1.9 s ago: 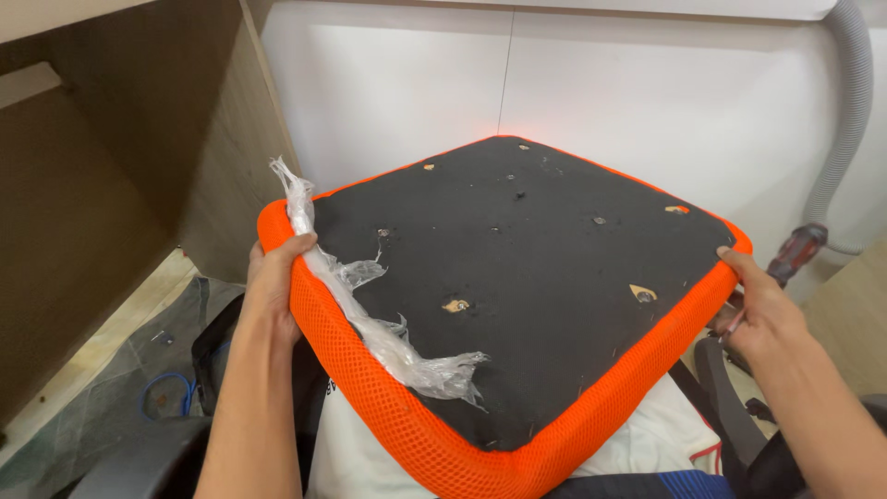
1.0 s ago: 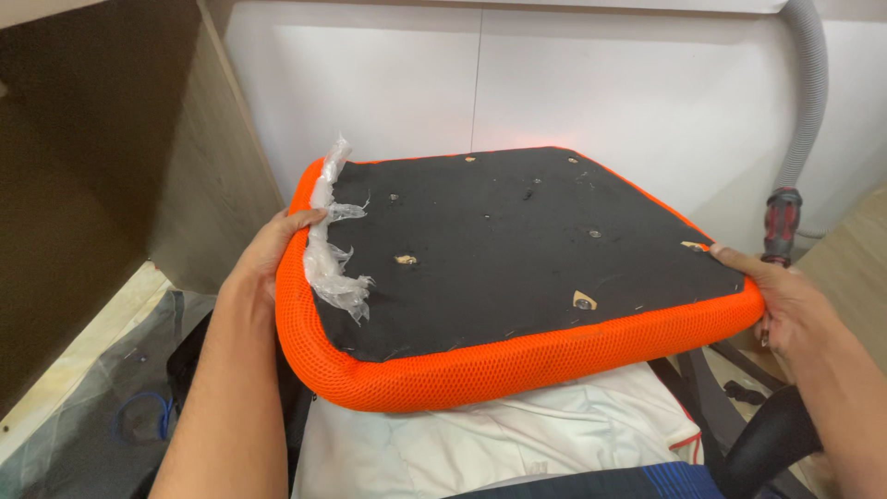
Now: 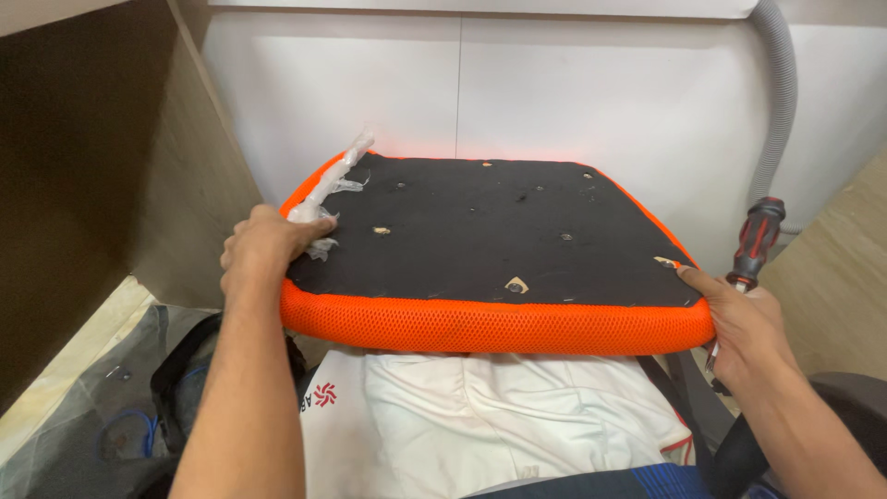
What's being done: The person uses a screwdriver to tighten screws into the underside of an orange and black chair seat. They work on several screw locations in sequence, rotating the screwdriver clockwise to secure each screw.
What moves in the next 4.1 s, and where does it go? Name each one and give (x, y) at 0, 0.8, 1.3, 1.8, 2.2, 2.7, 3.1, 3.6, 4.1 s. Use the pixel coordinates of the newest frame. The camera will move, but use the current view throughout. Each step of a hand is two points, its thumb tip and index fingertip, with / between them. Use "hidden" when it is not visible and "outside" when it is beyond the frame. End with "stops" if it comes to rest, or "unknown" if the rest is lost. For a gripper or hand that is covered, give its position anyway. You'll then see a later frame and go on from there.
orange and black chair seat: (491, 241) (472, 250) stops
red and black screwdriver: (746, 270) (734, 264) (613, 132) (566, 160) (536, 181) (526, 186) (529, 185) (531, 188) (538, 183)
left hand: (336, 226)/(279, 227) (534, 272)/(526, 261) (537, 281)/(538, 275) (518, 277)/(529, 258) (484, 264)/(506, 251) (494, 265)/(504, 257) (509, 299)/(526, 281) (527, 300)/(531, 280) (531, 296)/(524, 293)
right hand: (687, 273)/(708, 280) (686, 262)/(697, 282) (592, 133)/(598, 157) (555, 171)/(539, 169) (523, 197)/(515, 197) (522, 202)/(503, 198) (527, 201)/(507, 198) (528, 208)/(510, 203) (538, 188)/(509, 188)

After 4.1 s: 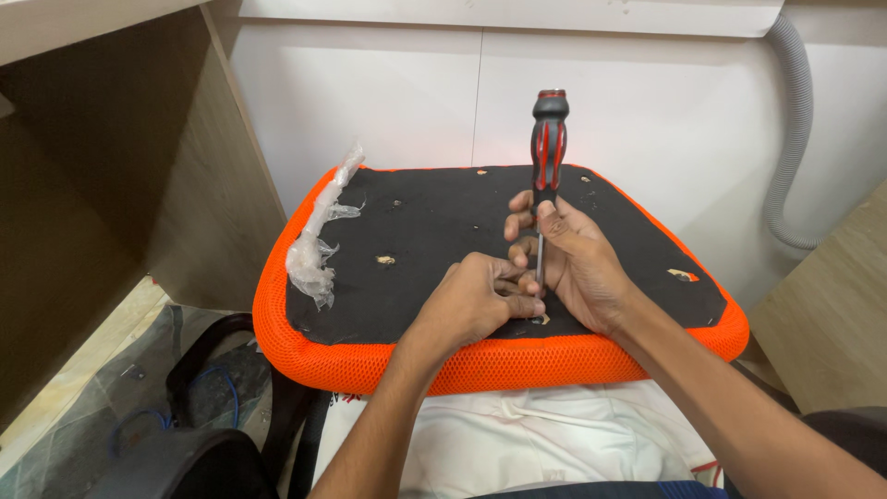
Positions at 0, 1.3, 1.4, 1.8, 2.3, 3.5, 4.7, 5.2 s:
right hand: (545, 202)/(516, 202) (566, 177)/(534, 182) (559, 183)/(533, 184) (574, 177)/(550, 229) (555, 198)/(533, 218) (548, 207)/(530, 212) (567, 204)/(524, 217) (561, 206)/(534, 215)

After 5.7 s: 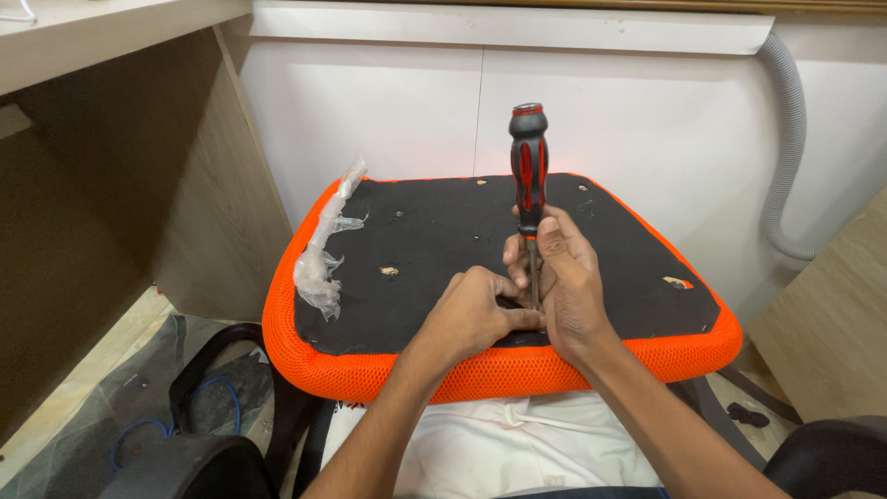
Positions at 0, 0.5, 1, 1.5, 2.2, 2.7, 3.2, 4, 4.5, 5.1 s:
red and black screwdriver: (531, 211) (547, 203) (536, 203) (535, 203) (536, 207) (538, 202) (541, 199) (517, 193) (524, 196) (525, 194)
left hand: (538, 323)/(528, 315) (539, 322)/(527, 311) (539, 319)/(529, 310) (540, 318)/(524, 312) (539, 320)/(531, 312) (544, 314)/(525, 311) (542, 310)/(527, 306) (515, 295)/(502, 290) (515, 296)/(510, 287) (517, 293)/(510, 289)
right hand: (549, 217)/(524, 219) (559, 210)/(531, 221) (544, 216)/(528, 216) (553, 214)/(525, 221) (550, 214)/(522, 218) (535, 214)/(528, 218) (547, 206)/(525, 218) (529, 200)/(501, 208) (530, 203)/(506, 212) (539, 202)/(504, 209)

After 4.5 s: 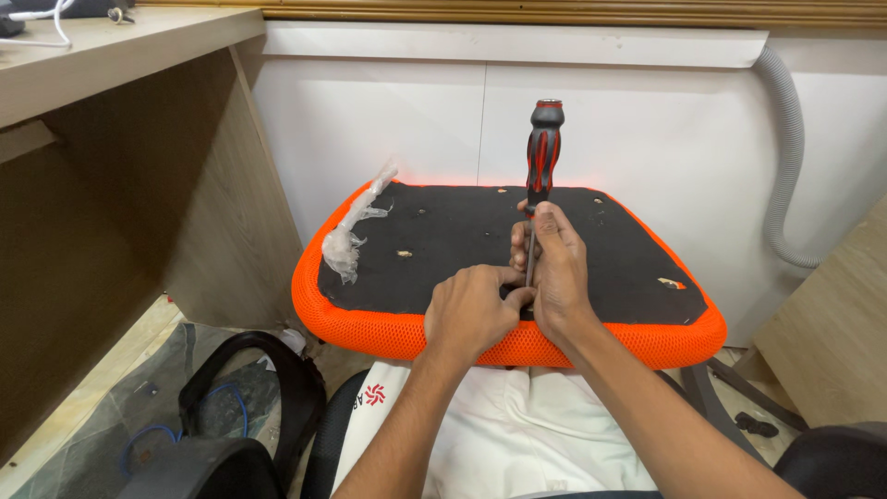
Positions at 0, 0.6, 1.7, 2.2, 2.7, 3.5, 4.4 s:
right hand: (543, 204)/(520, 213) (553, 202)/(518, 210) (546, 209)/(531, 199) (534, 212)/(533, 201) (545, 205)/(525, 210) (541, 204)/(518, 209) (525, 209)/(517, 200)

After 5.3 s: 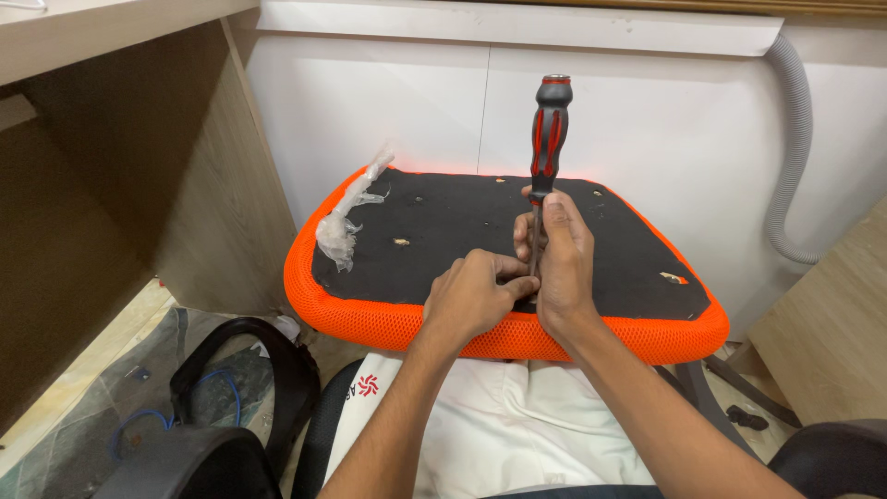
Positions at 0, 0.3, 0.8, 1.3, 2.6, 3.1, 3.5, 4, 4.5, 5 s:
red and black screwdriver: (543, 180) (557, 183) (570, 192) (522, 199) (504, 197) (505, 197) (506, 199) (511, 198) (537, 198) (559, 204)
small metal screw: hidden hidden hidden hidden (535, 285) (536, 285) (536, 286) (537, 287) (551, 287) (564, 287)
left hand: (536, 283)/(529, 280) (536, 282)/(522, 278) (539, 278)/(521, 278) (509, 223)/(512, 239) (495, 224)/(499, 247) (496, 226)/(500, 248) (496, 225)/(502, 246) (501, 224)/(506, 248) (524, 222)/(530, 244) (542, 229)/(547, 254)
right hand: (550, 194)/(524, 198) (538, 197)/(526, 202) (548, 199)/(545, 204) (513, 214)/(501, 218) (532, 292)/(510, 277) (534, 291)/(513, 273) (520, 292)/(517, 272) (544, 293)/(516, 262) (541, 285)/(535, 262) (572, 296)/(543, 265)

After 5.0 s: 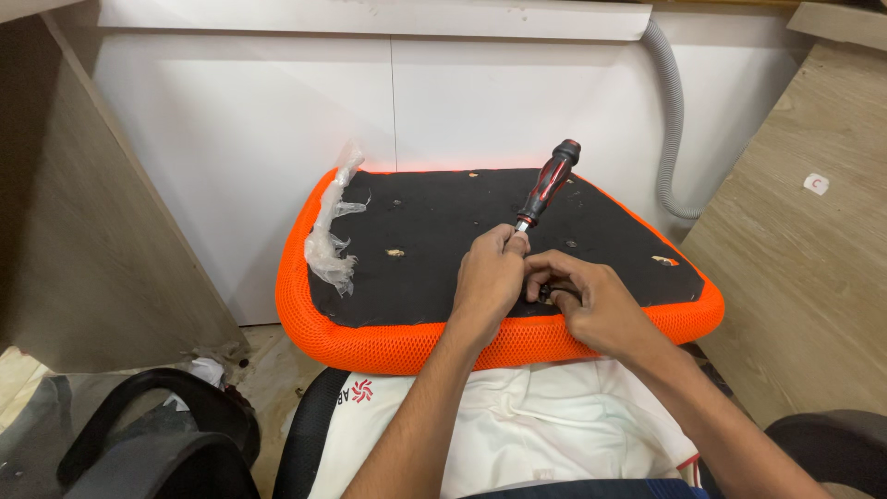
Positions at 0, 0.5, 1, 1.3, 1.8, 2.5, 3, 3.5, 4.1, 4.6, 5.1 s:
right hand: (555, 301)/(522, 273) (539, 296)/(531, 275) (545, 296)/(526, 271) (539, 296)/(531, 275) (539, 295)/(532, 268) (555, 297)/(534, 273) (533, 292)/(537, 273) (531, 292)/(539, 265) (547, 290)/(535, 262) (554, 290)/(538, 264) (540, 289)/(539, 269)

